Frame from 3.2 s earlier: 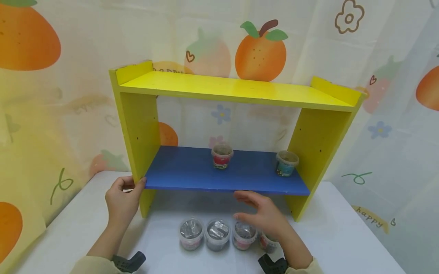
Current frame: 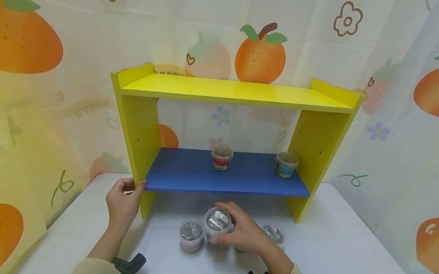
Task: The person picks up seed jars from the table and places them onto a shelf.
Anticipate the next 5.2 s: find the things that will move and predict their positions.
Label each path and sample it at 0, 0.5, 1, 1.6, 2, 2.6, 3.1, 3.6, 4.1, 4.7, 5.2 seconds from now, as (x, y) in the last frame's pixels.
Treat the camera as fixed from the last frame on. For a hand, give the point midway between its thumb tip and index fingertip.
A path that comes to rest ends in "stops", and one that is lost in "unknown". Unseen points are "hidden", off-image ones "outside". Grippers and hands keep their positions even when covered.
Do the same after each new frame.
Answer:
clear seed jar with blue label: (217, 225) (218, 218) (218, 217) (218, 216) (217, 214) (210, 200) (196, 182) (184, 172) (173, 165) (163, 158) (163, 158)
right hand: (209, 219) (212, 213) (213, 212) (212, 211) (212, 212) (206, 196) (191, 178) (179, 170) (168, 164) (159, 158) (159, 157)

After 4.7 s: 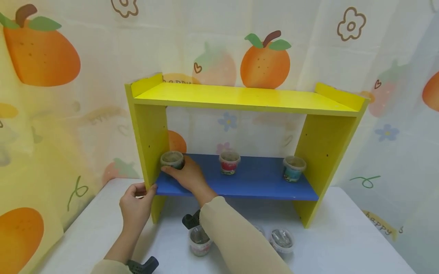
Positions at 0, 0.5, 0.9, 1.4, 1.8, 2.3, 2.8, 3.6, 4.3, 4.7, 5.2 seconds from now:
right hand: (168, 162) (168, 162) (168, 161) (168, 163) (176, 165) (192, 178) (226, 187) (228, 197) (195, 231) stops

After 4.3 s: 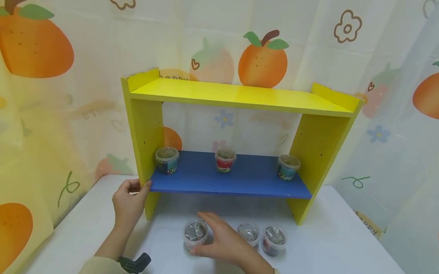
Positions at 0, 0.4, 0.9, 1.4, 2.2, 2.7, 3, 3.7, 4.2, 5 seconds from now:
clear seed jar with red label: (195, 236) (196, 236) (196, 236) (195, 236) (196, 236) (196, 234) (197, 233) (200, 229) (198, 230) (202, 225)
right hand: (190, 228) (191, 229) (192, 229) (193, 230) (191, 233) (191, 232) (191, 230) (196, 223) (194, 224) (197, 220)

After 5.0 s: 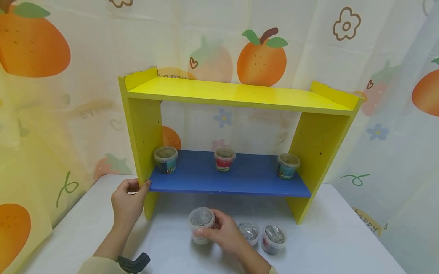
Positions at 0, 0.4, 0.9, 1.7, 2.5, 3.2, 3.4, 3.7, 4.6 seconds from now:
clear seed jar with red label: (202, 225) (204, 220) (213, 211) (241, 191) (264, 180) (273, 176) (274, 176) (279, 175) (300, 152)
right hand: (196, 219) (199, 214) (208, 204) (236, 185) (259, 175) (269, 171) (270, 171) (274, 170) (294, 146)

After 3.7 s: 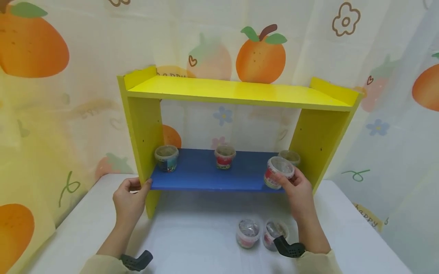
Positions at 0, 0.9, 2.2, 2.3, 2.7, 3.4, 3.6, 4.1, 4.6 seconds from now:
clear seed jar with red label: (279, 172) (300, 149) (330, 88) (330, 88) (327, 87) (322, 86) stops
right hand: (274, 167) (294, 143) (324, 77) (324, 76) (321, 77) (313, 81) (314, 78) (317, 78) (318, 81)

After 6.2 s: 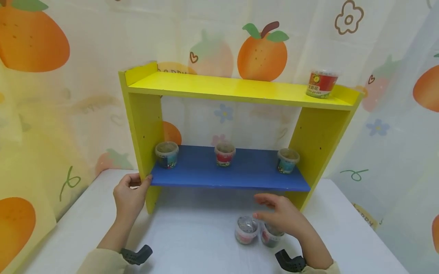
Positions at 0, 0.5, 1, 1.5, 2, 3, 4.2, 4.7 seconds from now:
clear seed jar with pinkish-red label: (246, 230) (246, 230) (246, 230) (247, 229) (246, 229) (244, 218) (242, 216) (241, 215)
right hand: (249, 205) (243, 215) (241, 222) (241, 225) (241, 225) (237, 215) (235, 210) (234, 210)

